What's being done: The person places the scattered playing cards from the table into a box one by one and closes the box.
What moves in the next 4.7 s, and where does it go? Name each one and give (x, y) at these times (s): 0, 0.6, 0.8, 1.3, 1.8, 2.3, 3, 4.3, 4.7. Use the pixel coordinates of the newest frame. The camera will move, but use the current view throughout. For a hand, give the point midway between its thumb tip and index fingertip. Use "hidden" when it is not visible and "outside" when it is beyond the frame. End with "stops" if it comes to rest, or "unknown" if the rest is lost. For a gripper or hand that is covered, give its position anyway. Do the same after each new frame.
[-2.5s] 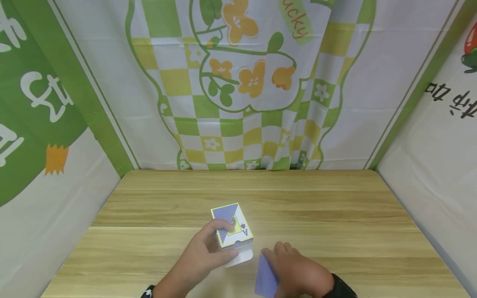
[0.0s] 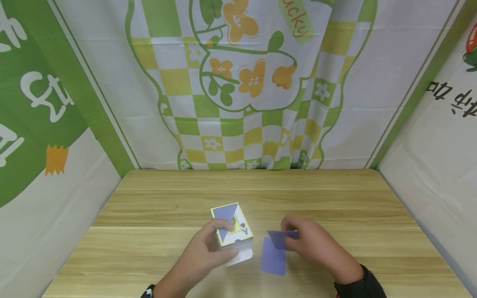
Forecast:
playing card box: (232, 225) (228, 223) (227, 221) (226, 220) (227, 221) (231, 223) (239, 233) (232, 226) (232, 226)
blue-backed playing card: (284, 240) (274, 237) (270, 240) (247, 265) (245, 261) (241, 250) hidden hidden hidden
left hand: (229, 238) (227, 235) (226, 234) (223, 233) (225, 236) (229, 238) (236, 246) (229, 239) (230, 239)
right hand: (278, 235) (269, 229) (263, 236) (250, 263) (246, 256) (247, 247) (250, 242) (265, 241) (265, 250)

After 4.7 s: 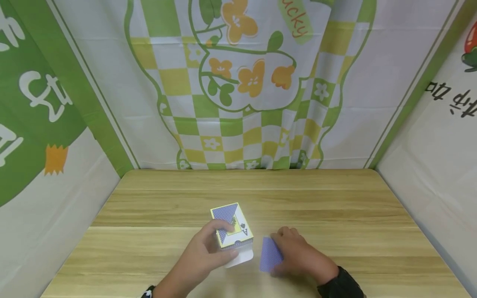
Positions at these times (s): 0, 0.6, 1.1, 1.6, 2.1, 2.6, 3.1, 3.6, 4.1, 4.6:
blue-backed playing card: (272, 255) (273, 258) (273, 262) (274, 258) (280, 230) (279, 224) (256, 253) (246, 262) (243, 250) (245, 252)
right hand: (264, 250) (267, 253) (267, 256) (267, 257) (273, 229) (270, 218) (253, 251) (246, 261) (245, 252) (249, 252)

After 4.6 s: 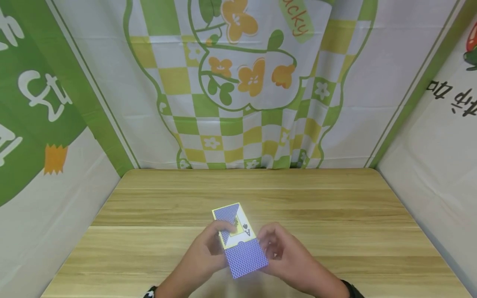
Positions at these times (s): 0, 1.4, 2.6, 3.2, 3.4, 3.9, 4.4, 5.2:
playing card box: (234, 226) (239, 229) (249, 250) (250, 252) (250, 253) (251, 257) (251, 259) (250, 263)
left hand: (230, 241) (237, 246) (240, 243) (240, 241) (240, 241) (241, 242) (242, 241) (240, 270)
right hand: (249, 252) (249, 231) (258, 220) (255, 228) (254, 230) (251, 236) (248, 241) (246, 272)

